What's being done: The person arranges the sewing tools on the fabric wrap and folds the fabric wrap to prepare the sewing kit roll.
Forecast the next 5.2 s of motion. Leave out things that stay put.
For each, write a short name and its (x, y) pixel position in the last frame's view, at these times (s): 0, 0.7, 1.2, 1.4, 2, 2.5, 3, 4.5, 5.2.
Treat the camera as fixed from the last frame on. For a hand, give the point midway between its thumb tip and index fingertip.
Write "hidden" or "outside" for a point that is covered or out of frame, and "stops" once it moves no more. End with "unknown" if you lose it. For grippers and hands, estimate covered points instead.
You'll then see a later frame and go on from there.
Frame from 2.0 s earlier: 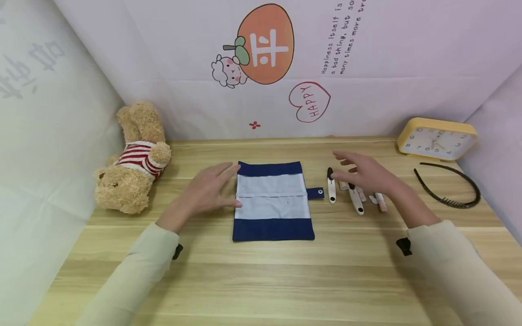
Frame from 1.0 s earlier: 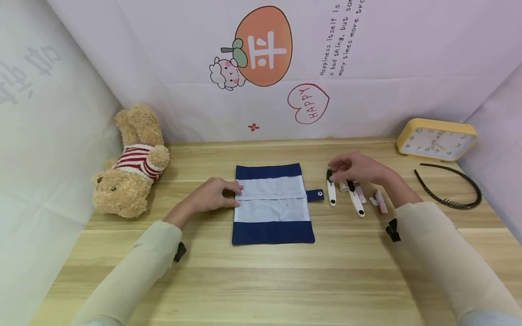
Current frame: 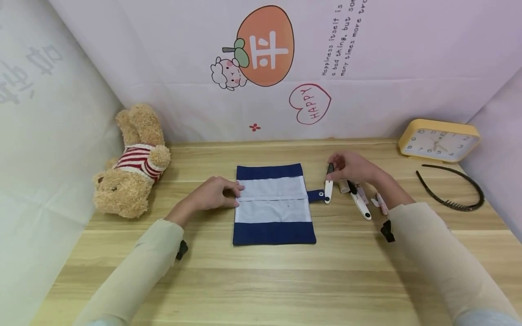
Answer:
white thread snips with black tip: (329, 184) (325, 171) (309, 168) (304, 168) (285, 169) (273, 169) (266, 167) (250, 180) (248, 182)
right hand: (332, 170) (326, 153) (312, 150) (307, 150) (291, 153) (279, 152) (274, 151) (257, 166) (254, 168)

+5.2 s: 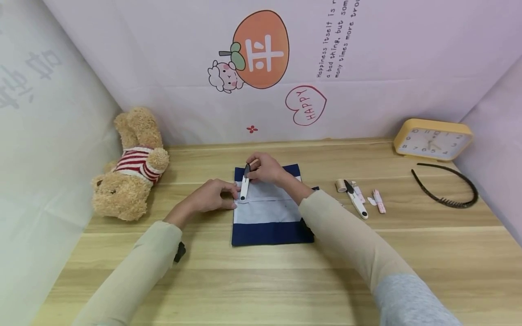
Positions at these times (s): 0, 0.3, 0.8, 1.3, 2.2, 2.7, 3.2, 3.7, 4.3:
white thread snips with black tip: (245, 183) (245, 183) (244, 192) (245, 200) stops
left hand: (243, 204) (242, 204) (243, 203) (244, 203) (244, 204) (247, 194) (253, 192) (257, 193) (260, 197)
right hand: (252, 169) (252, 169) (249, 178) (250, 186) (249, 189) (257, 182) (281, 174) (301, 169) (323, 170)

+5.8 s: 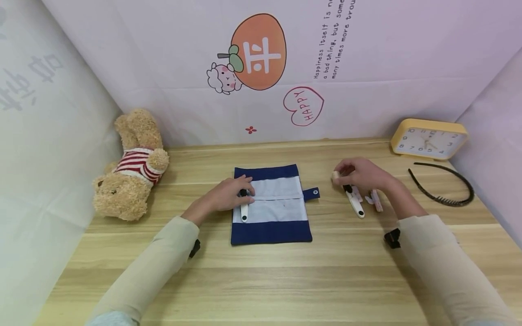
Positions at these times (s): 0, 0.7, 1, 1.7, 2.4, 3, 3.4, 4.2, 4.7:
small beige thread spool: (336, 176) (322, 169) (317, 166) (301, 165) (283, 166) (269, 171) (260, 185) (256, 188) (256, 190)
right hand: (339, 178) (326, 170) (320, 167) (305, 166) (287, 166) (273, 174) (269, 183) (260, 184) (260, 189)

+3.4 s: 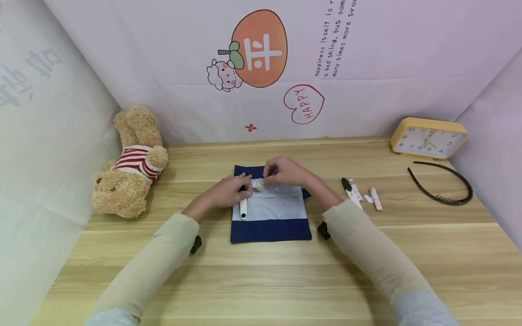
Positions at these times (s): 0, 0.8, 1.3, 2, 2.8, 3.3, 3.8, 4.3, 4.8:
small beige thread spool: (260, 183) (256, 186) (256, 188) (255, 190) (256, 194) (257, 195) (257, 195) hidden hidden
left hand: (254, 195) (254, 194) (254, 192) (253, 192) (254, 193) (257, 193) (265, 188) (269, 187) (271, 193)
right hand: (269, 181) (260, 182) (260, 187) (261, 186) (260, 190) (273, 181) (299, 168) (326, 166) (344, 169)

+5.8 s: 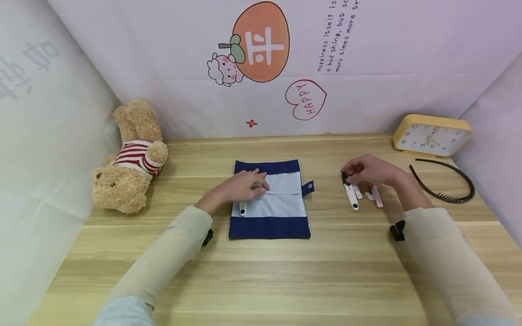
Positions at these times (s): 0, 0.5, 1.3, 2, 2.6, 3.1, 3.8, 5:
white thread snips with black tip: (350, 191) (348, 191) (343, 179) (332, 172) (318, 171) (300, 172) (278, 170) (268, 181)
right hand: (349, 176) (348, 177) (342, 160) (333, 152) (319, 151) (300, 152) (283, 149) (275, 165)

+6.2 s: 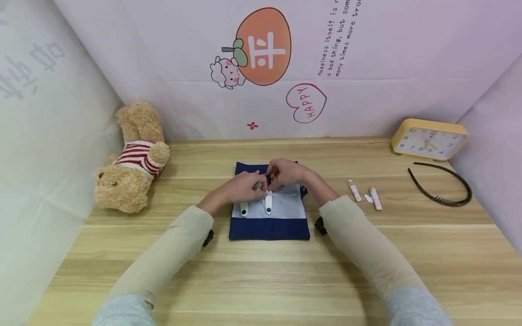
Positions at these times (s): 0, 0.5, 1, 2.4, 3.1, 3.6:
right hand: (273, 182) (272, 184) (278, 175) (331, 173) (352, 179) (353, 185)

